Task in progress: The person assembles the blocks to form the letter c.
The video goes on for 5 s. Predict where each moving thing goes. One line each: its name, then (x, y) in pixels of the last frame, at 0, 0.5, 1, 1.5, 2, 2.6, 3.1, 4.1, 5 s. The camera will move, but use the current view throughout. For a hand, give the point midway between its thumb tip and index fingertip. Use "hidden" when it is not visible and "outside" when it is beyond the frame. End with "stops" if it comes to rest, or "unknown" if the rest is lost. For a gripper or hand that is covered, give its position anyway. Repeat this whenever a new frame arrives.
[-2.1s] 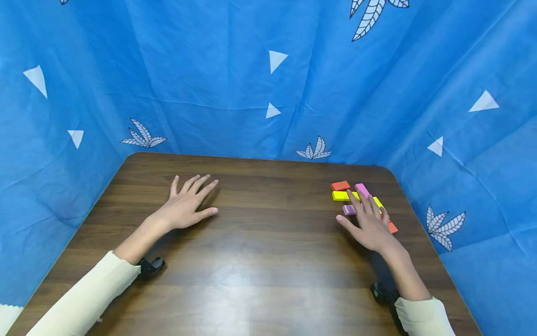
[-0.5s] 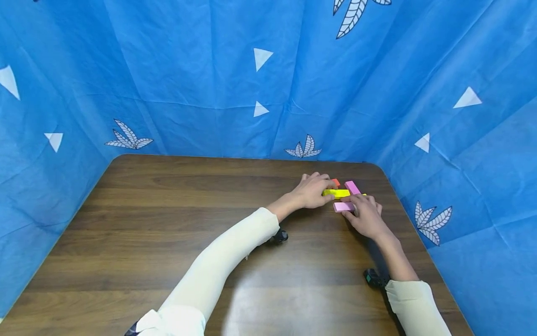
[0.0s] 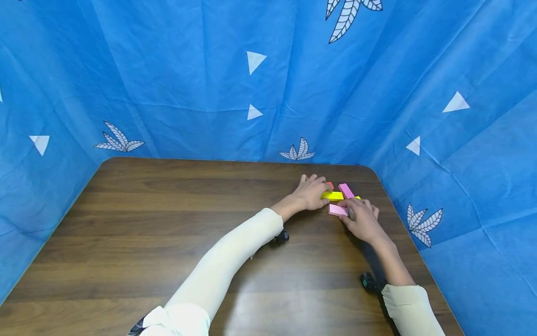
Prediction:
long yellow block: (331, 196) (331, 197) (325, 196) (311, 193) (291, 192) (256, 190) (226, 190) (207, 203) (209, 209)
pale pink block: (338, 210) (338, 211) (339, 210) (332, 207) (319, 205) (304, 199) (293, 196) (273, 196) (263, 192)
left hand: (332, 197) (325, 200) (320, 198) (305, 195) (287, 195) (251, 194) (221, 194) (202, 208) (207, 209)
right hand: (341, 213) (340, 213) (341, 212) (335, 209) (321, 207) (306, 201) (294, 197) (274, 198) (264, 194)

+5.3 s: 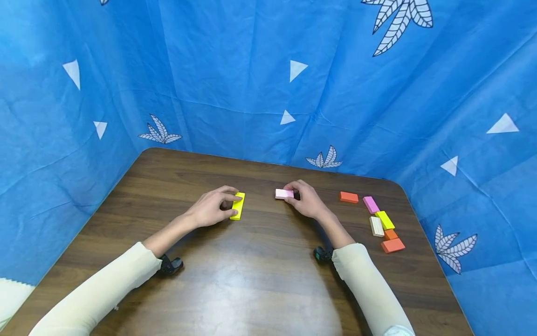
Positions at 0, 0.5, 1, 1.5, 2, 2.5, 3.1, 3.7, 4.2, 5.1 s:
pale pink block: (284, 194) (274, 191) (268, 189) (259, 188) (252, 187) stops
right hand: (284, 195) (273, 191) (267, 189) (259, 189) (252, 187) (249, 187) (249, 188) (257, 187) (290, 191) (343, 195)

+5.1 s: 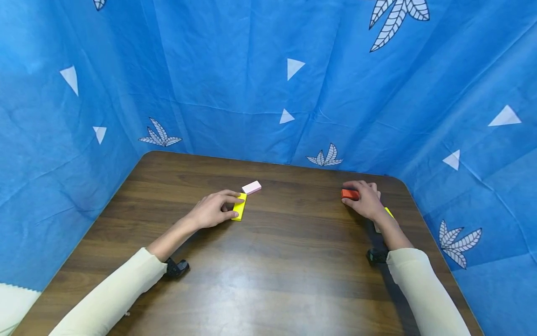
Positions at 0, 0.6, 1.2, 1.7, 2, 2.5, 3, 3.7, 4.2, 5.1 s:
orange block: (350, 194) (351, 194) (348, 193) (338, 190) (329, 188) (316, 186) (306, 185) (291, 185) (283, 185) (273, 183)
right hand: (345, 192) (356, 195) (354, 194) (343, 191) (333, 188) (320, 187) (310, 186) (294, 185) (285, 185) (275, 184)

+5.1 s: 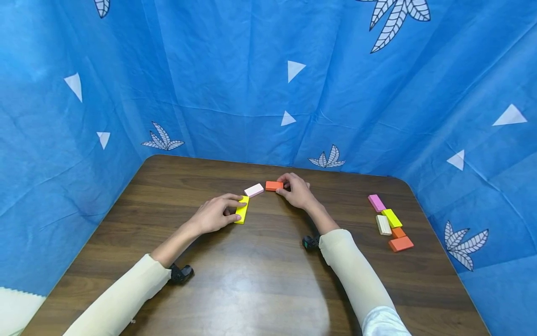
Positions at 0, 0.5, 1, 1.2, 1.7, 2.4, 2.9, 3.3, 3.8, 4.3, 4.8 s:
bright pink block: (377, 203) (377, 203) (377, 203) (377, 203) (377, 203) (377, 203) (377, 203) (377, 203) (377, 203) (372, 199) (362, 197)
right hand: (277, 186) (275, 187) (274, 187) (273, 187) (290, 188) (340, 194) (366, 196) (381, 205) (382, 206) (379, 202) (367, 199)

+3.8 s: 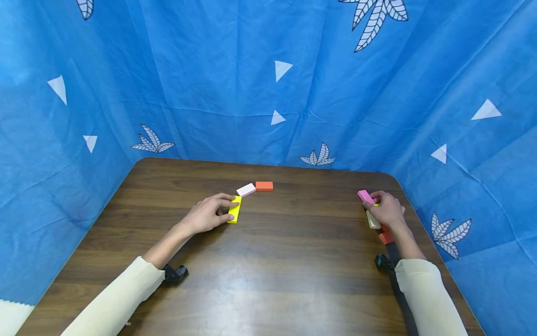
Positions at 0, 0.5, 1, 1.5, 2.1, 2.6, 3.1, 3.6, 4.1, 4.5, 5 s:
bright pink block: (366, 198) (361, 195) (352, 193) (339, 190) (323, 188) (310, 187) (301, 188) (293, 187) (286, 188) (283, 188) (282, 187)
right hand: (371, 201) (368, 198) (357, 195) (344, 192) (328, 190) (313, 189) (305, 189) (296, 189) (289, 189) (284, 189) (283, 189)

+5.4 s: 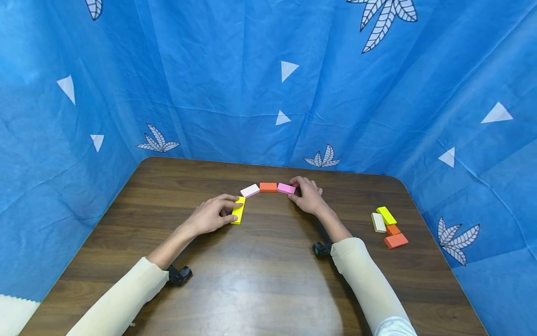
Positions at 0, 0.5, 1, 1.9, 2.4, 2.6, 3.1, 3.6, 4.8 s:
cream block: (378, 222) (378, 222) (377, 221) (375, 220) (374, 220) (373, 220) (370, 216) (357, 216) (328, 218)
right hand: (290, 189) (320, 197) (364, 211) (378, 225) (379, 226) (379, 226) (374, 222) (363, 220) (331, 223)

